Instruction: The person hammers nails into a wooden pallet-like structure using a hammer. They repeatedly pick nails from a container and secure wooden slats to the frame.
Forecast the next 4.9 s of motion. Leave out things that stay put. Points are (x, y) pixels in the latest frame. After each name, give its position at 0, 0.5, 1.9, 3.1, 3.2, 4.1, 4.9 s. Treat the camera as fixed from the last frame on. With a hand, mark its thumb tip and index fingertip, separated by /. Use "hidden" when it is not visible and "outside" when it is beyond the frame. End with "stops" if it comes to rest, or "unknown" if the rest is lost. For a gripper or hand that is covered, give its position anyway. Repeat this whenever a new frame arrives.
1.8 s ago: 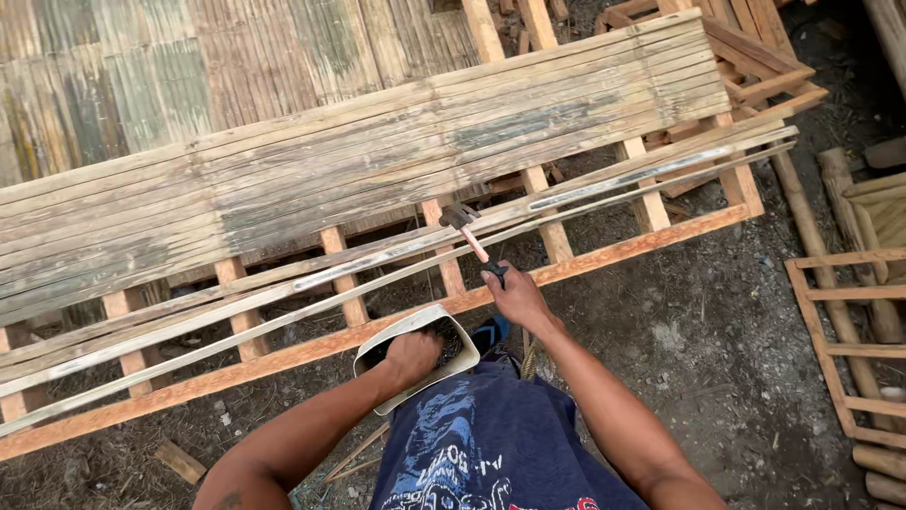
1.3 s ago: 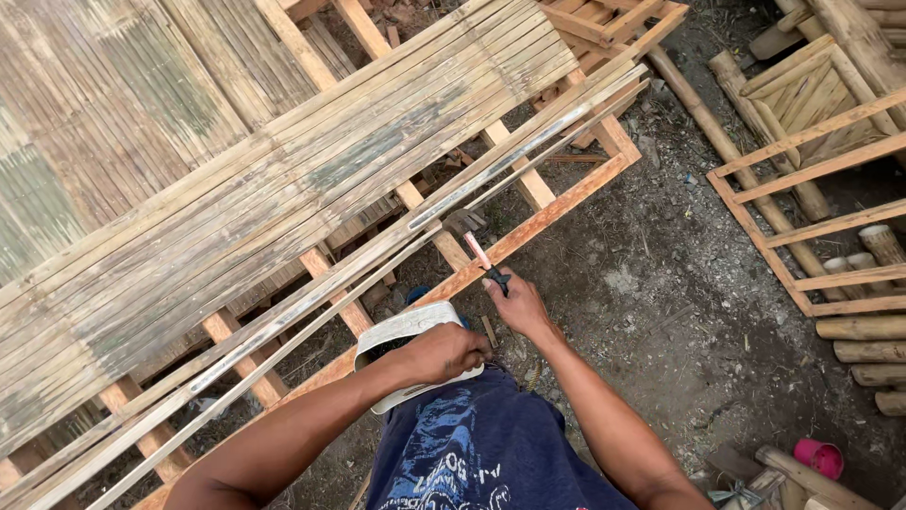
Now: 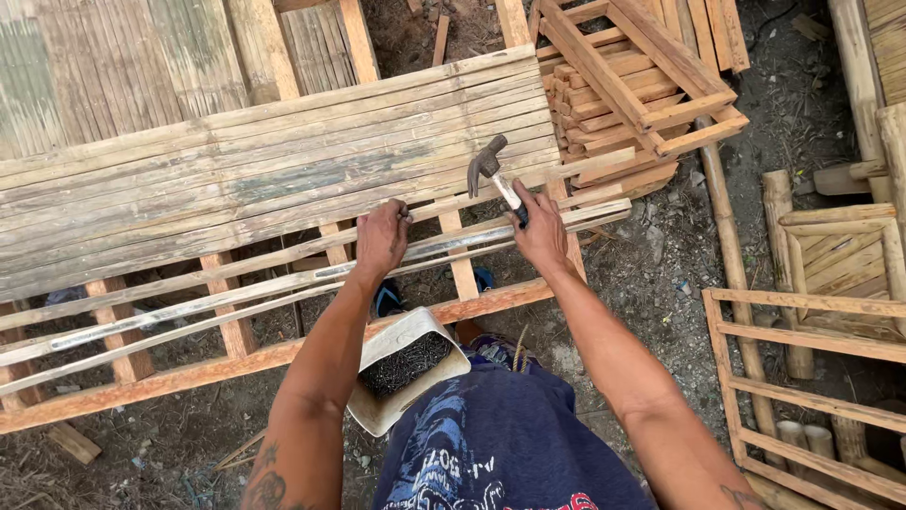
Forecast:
claw hammer: (503, 186) (489, 186) (575, 148) (580, 197) (601, 191) (630, 229) (524, 218)
long tan bamboo slat: (218, 273) (232, 274) (335, 234) (332, 236) (332, 234) (334, 240) (233, 276)
left hand: (407, 219)/(402, 213) (395, 233)/(398, 226) (544, 176)/(547, 170) (546, 176)/(545, 170) (540, 180)/(543, 164) (498, 199)/(507, 189) (461, 339)/(471, 324)
right hand: (509, 218)/(514, 187) (501, 213)/(509, 190) (558, 175)/(561, 181) (580, 236)/(578, 245) (594, 236)/(591, 241) (610, 231)/(602, 221) (530, 240)/(536, 244)

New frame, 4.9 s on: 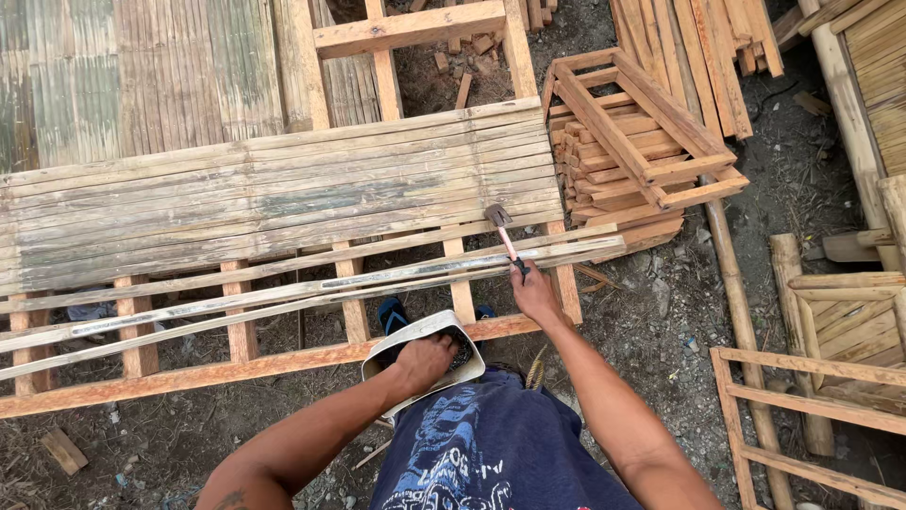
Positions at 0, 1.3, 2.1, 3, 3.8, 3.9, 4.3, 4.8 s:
claw hammer: (508, 244) (487, 245) (492, 242) (491, 206) (450, 238) (444, 238) (448, 238) (437, 233)
long tan bamboo slat: (235, 276) (238, 270) (233, 269) (235, 264) (158, 287) (158, 287) (158, 287) (145, 276)
left hand: (442, 355)/(453, 342) (450, 229)/(448, 222) (436, 239)/(423, 206) (436, 239)/(424, 206) (449, 340)/(453, 338) (448, 340)/(449, 332) (445, 350)/(448, 334) (354, 235)/(350, 230)
right hand: (512, 264)/(519, 269) (495, 268)/(495, 263) (507, 272)/(512, 279) (495, 239)/(498, 242) (468, 258)/(482, 256) (463, 256)/(476, 254) (467, 258)/(478, 255) (448, 255)/(462, 252)

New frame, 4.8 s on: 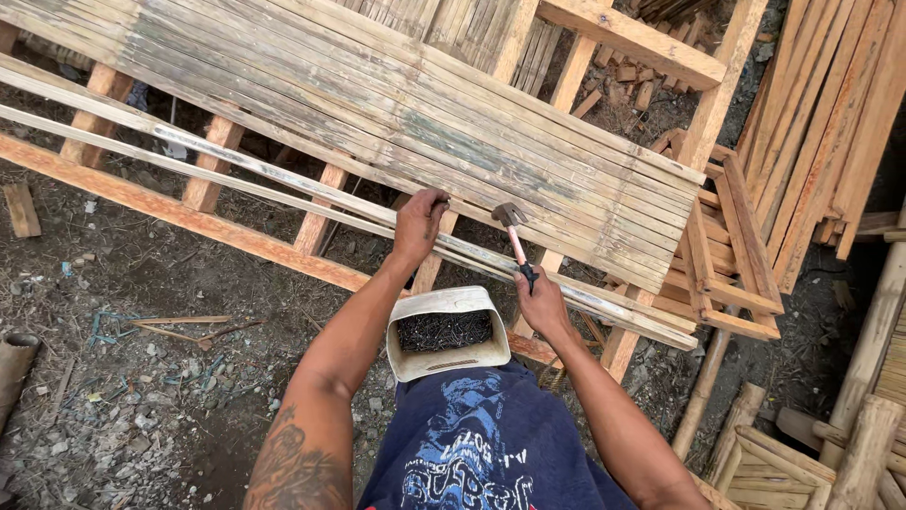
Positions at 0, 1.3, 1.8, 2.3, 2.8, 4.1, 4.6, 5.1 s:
claw hammer: (517, 245) (513, 233) (503, 238) (483, 223) (498, 233) (429, 209) (409, 206) (401, 194)
long tan bamboo slat: (226, 115) (238, 123) (233, 125) (230, 116) (225, 133) (258, 121) stops
left hand: (447, 202)/(446, 194) (403, 156)/(402, 197) (393, 161)/(410, 185) (393, 157)/(405, 185) (401, 179)/(404, 189) (316, 279)/(327, 267) (374, 160)/(377, 152) (371, 167)/(373, 160)
right hand: (516, 272)/(527, 275) (516, 263)/(519, 274) (507, 266)/(513, 270) (497, 258)/(503, 265) (505, 258)/(514, 258) (417, 238)/(429, 249) (405, 236)/(418, 238) (397, 220)/(407, 234)

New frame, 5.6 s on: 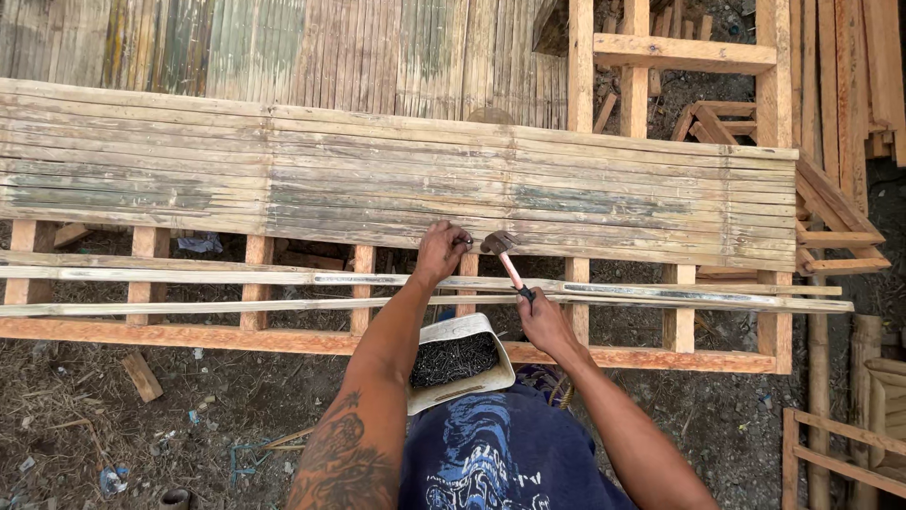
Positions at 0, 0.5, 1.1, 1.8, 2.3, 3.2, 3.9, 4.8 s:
claw hammer: (510, 268) (508, 274) (523, 257) (488, 254) (510, 239) (481, 263) (445, 260) (401, 257)
long tan bamboo slat: (365, 241) (365, 241) (364, 243) (362, 244) (359, 243) (254, 239) stops
left hand: (466, 248)/(466, 240) (467, 248)/(465, 242) (458, 245)/(463, 238) (442, 247)/(455, 219) (440, 248)/(453, 221) (468, 390)/(472, 374) (396, 356)/(402, 344) (374, 241)/(371, 236)
right hand: (520, 293)/(527, 302) (512, 295)/(517, 290) (525, 297)/(526, 291) (505, 291)/(510, 298) (514, 283)/(522, 283) (496, 291)/(509, 286) (456, 290)/(468, 284) (406, 287)/(417, 288)

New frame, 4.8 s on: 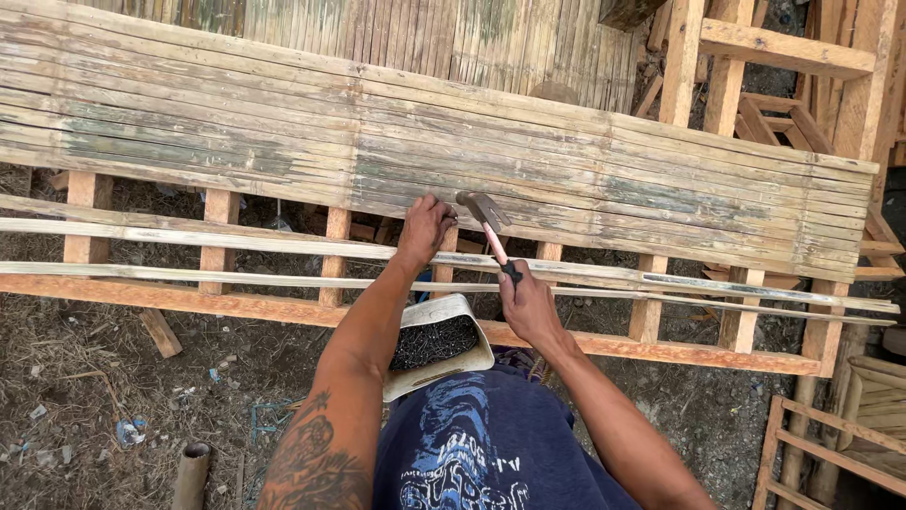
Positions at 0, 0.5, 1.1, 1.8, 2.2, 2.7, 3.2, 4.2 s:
claw hammer: (494, 241) (525, 244) (537, 276) (527, 210) (485, 230) (480, 227) (476, 228) (382, 183)
long tan bamboo slat: (340, 204) (344, 205) (346, 202) (339, 200) (333, 210) (333, 210) (333, 210) (227, 191)
left hand: (453, 218)/(450, 212) (425, 222)/(418, 206) (426, 222)/(419, 210) (425, 219)/(416, 207) (425, 232)/(426, 225) (440, 340)/(440, 330) (454, 367)/(452, 354) (342, 200)/(339, 189)
right hand: (499, 273)/(507, 274) (525, 284)/(525, 288) (519, 269)/(517, 268) (515, 251)/(513, 243) (490, 256)/(500, 259) (492, 255)/(504, 254) (487, 254)/(499, 255) (395, 218)/(402, 218)

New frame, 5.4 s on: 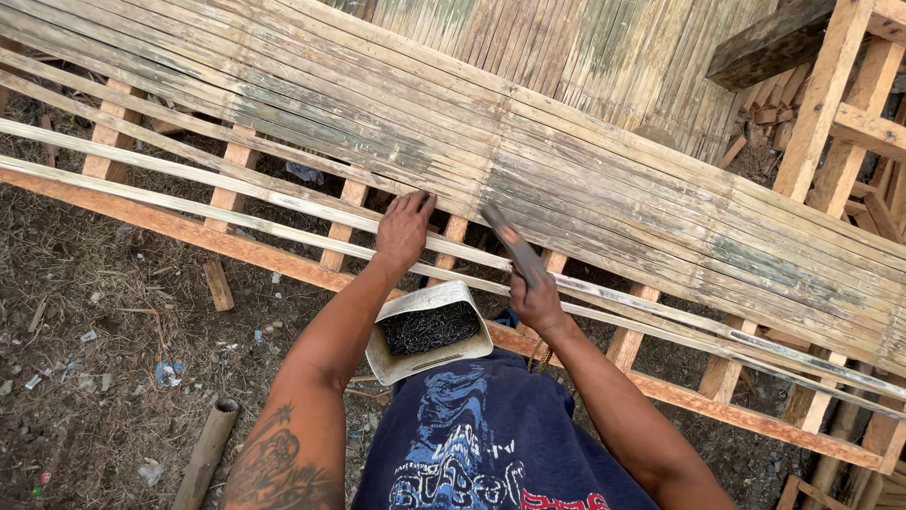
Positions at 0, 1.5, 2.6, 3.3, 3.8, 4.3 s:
claw hammer: (517, 252) (485, 234) (407, 186) (398, 174) (427, 180) (424, 188)
long tan bamboo slat: (358, 176) (353, 184) (298, 152) stops
left hand: (422, 225)/(431, 197) (431, 333)/(437, 326) (368, 172)/(361, 167) (366, 172)/(362, 167) (321, 136)/(307, 170) (320, 132)/(331, 155)
right hand: (511, 267)/(511, 251) (494, 263)/(506, 267) (426, 217)/(433, 209) (412, 198)/(420, 196) (441, 212)/(449, 215) (427, 200)/(428, 183)

